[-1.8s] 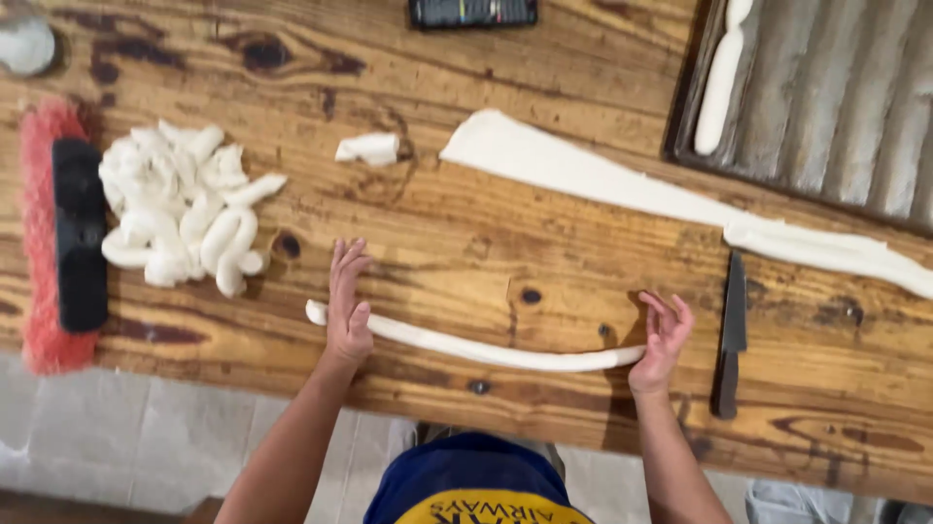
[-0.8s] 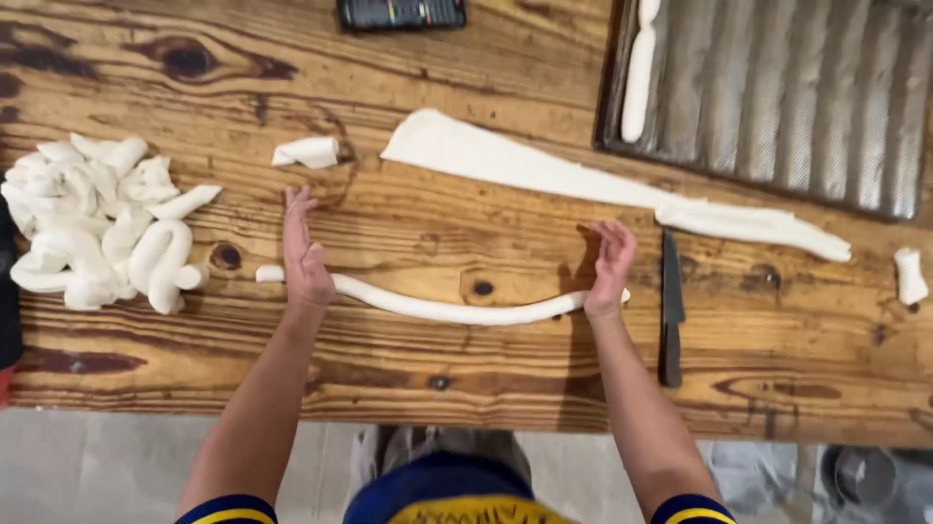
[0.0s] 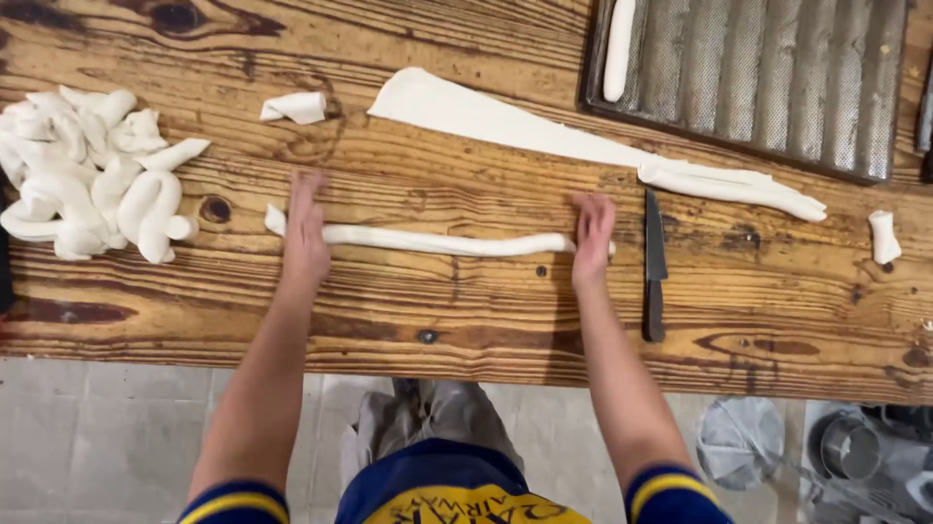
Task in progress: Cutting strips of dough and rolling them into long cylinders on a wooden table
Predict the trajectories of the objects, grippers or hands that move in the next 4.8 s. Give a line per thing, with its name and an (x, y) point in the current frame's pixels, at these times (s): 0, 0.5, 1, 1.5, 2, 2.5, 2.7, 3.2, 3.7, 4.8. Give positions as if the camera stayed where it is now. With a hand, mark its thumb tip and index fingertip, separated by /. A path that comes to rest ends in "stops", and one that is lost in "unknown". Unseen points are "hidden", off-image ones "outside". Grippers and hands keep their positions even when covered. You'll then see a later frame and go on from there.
rolled dough rope: (442, 245) (447, 267) (450, 270) (456, 264) (457, 285) (449, 281) (445, 279) (449, 264) (452, 265) (443, 312)
left hand: (311, 222)/(322, 192) (323, 226)/(332, 192) (316, 219)/(321, 186) (353, 216)/(354, 190) (363, 305)/(367, 281) (353, 267)/(358, 244) (342, 279)/(329, 250) (374, 263)/(364, 224) (374, 312)/(371, 286) (299, 303)/(294, 281)
right hand: (591, 228)/(597, 198) (567, 220)/(558, 199) (556, 253)/(554, 230) (540, 246)/(545, 217) (544, 307)/(543, 287) (547, 274)/(546, 245) (550, 296)/(554, 268) (531, 268)/(547, 234) (539, 307)/(533, 286) (478, 275)/(453, 259)

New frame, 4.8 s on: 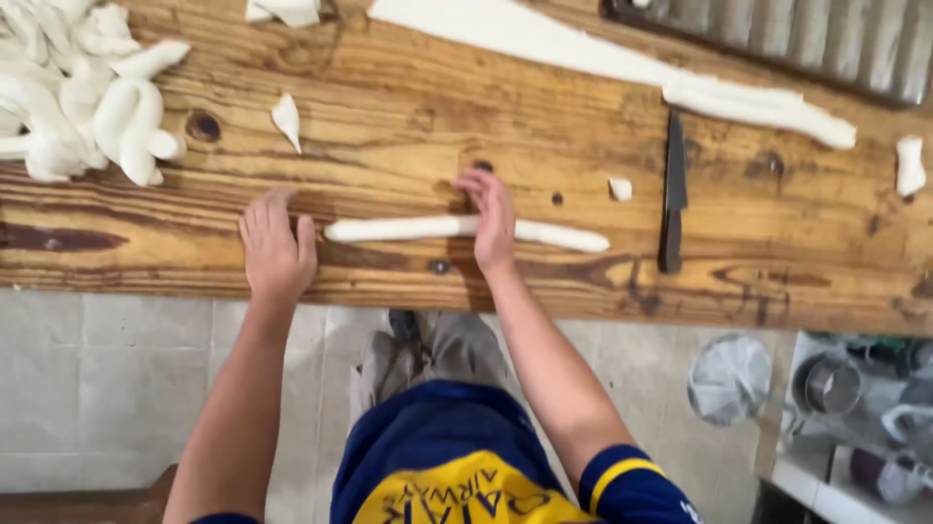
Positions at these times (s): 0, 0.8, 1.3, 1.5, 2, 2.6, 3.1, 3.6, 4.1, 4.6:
rolled dough rope: (459, 226) (457, 195) (462, 170) (468, 149) (454, 200) (450, 205) (454, 186) (453, 193) (400, 206) (393, 201)
left hand: (304, 211)/(296, 188) (311, 219)/(296, 192) (298, 215)/(288, 185) (284, 215)/(275, 188) (300, 227)/(284, 195) (296, 224)/(285, 197) (279, 226)/(277, 195) (285, 228)/(280, 197) (315, 230)/(306, 190) (350, 198)/(341, 165)
right hand: (498, 184)/(469, 168) (477, 153)/(459, 125) (453, 133)/(445, 106) (482, 102)/(482, 71) (450, 146)/(457, 119) (464, 181)/(463, 144) (482, 150)/(469, 130) (463, 150)/(467, 118) (460, 164)/(458, 142) (426, 184)/(421, 158)

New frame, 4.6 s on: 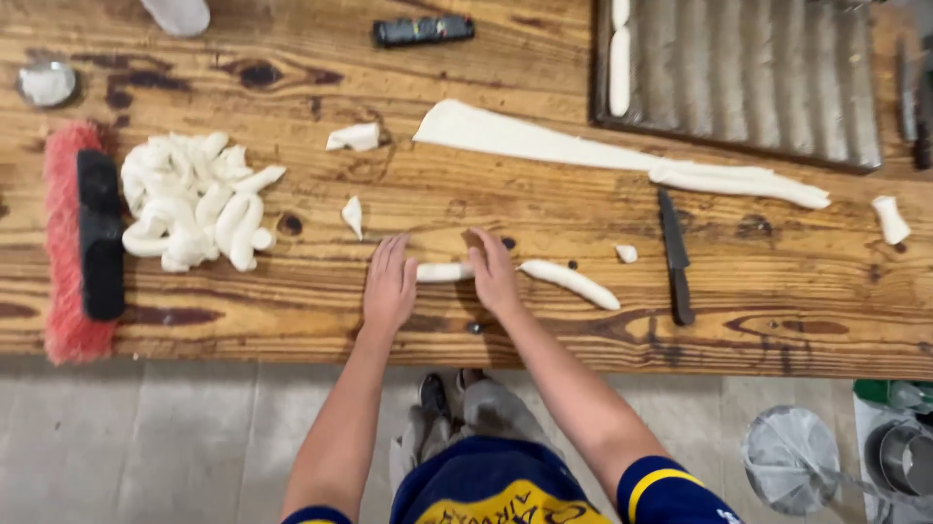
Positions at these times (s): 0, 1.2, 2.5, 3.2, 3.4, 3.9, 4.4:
rolled dough rope: (442, 272) (440, 250) (440, 250) (466, 265) (483, 279) (662, 121) (664, 72)
short dough cylinder: (571, 281) (570, 295) (586, 303) (590, 241) (601, 223) (727, 6) outside
left hand: (413, 266)/(406, 242) (526, 293)/(530, 272) (537, 297)/(531, 275) (492, 273)/(480, 258) (506, 271)/(500, 261) (685, 97)/(679, 105) (694, 37)/(664, 45)
right hand: (472, 252)/(467, 233) (596, 314)/(592, 297) (598, 324)/(597, 300) (605, 224)/(580, 222) (618, 206)/(584, 210) outside/(708, 0) (716, 20)/(698, 16)

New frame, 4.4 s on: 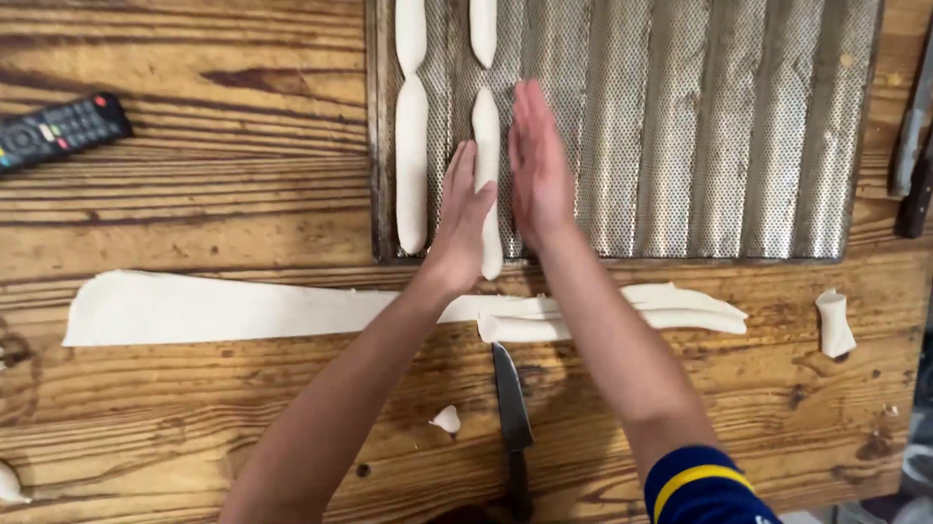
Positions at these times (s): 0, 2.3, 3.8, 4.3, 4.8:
short dough cylinder: (483, 26) (483, 18) (493, 9) stops
black kitchen knife: (513, 434) (513, 434) (513, 434) (527, 450) (520, 444)
tiny dough nub: (446, 421) (446, 421) outside outside hidden
stubby dough offcut: (834, 323) (834, 323) (699, 372) outside outside
left hand: (488, 183)/(470, 147) outside outside/(388, 519) outside outside

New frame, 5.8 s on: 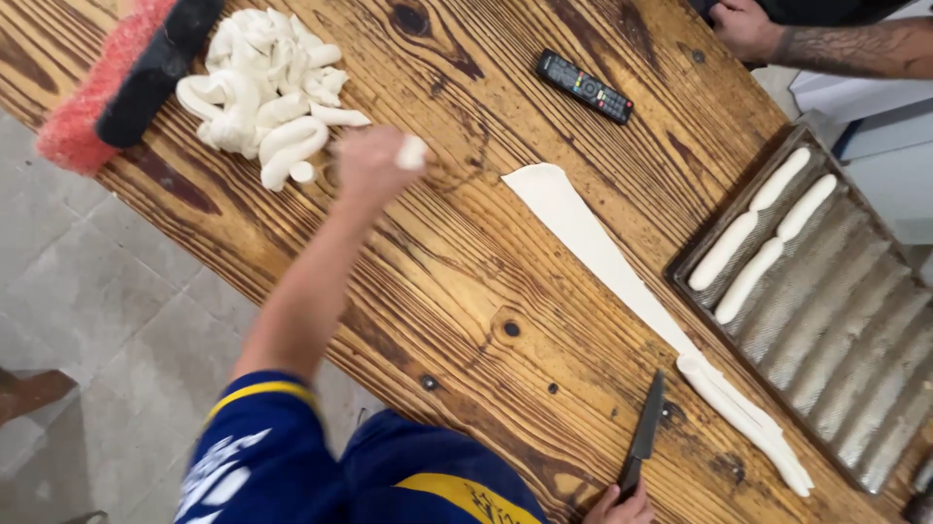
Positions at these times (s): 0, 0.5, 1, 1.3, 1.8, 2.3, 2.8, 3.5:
black kitchen knife: (643, 441) (650, 456) outside outside outside outside outside hidden
partly rolled dough sheet: (746, 421) (746, 421) (746, 421) (746, 421) (754, 420) (783, 447) (660, 520) (551, 428)
left hand: (426, 157)/(409, 160) (330, 130)/(295, 77) (490, 313)/(503, 273) (625, 425)/(651, 393) (725, 438)/(742, 399) (778, 452)/(760, 430) outside (503, 440)/(504, 408)
right hand: (618, 489)/(643, 482) (624, 472)/(647, 471) outside outside (778, 468)/(809, 447) (823, 486)/(814, 467) outside (608, 473)/(608, 449)

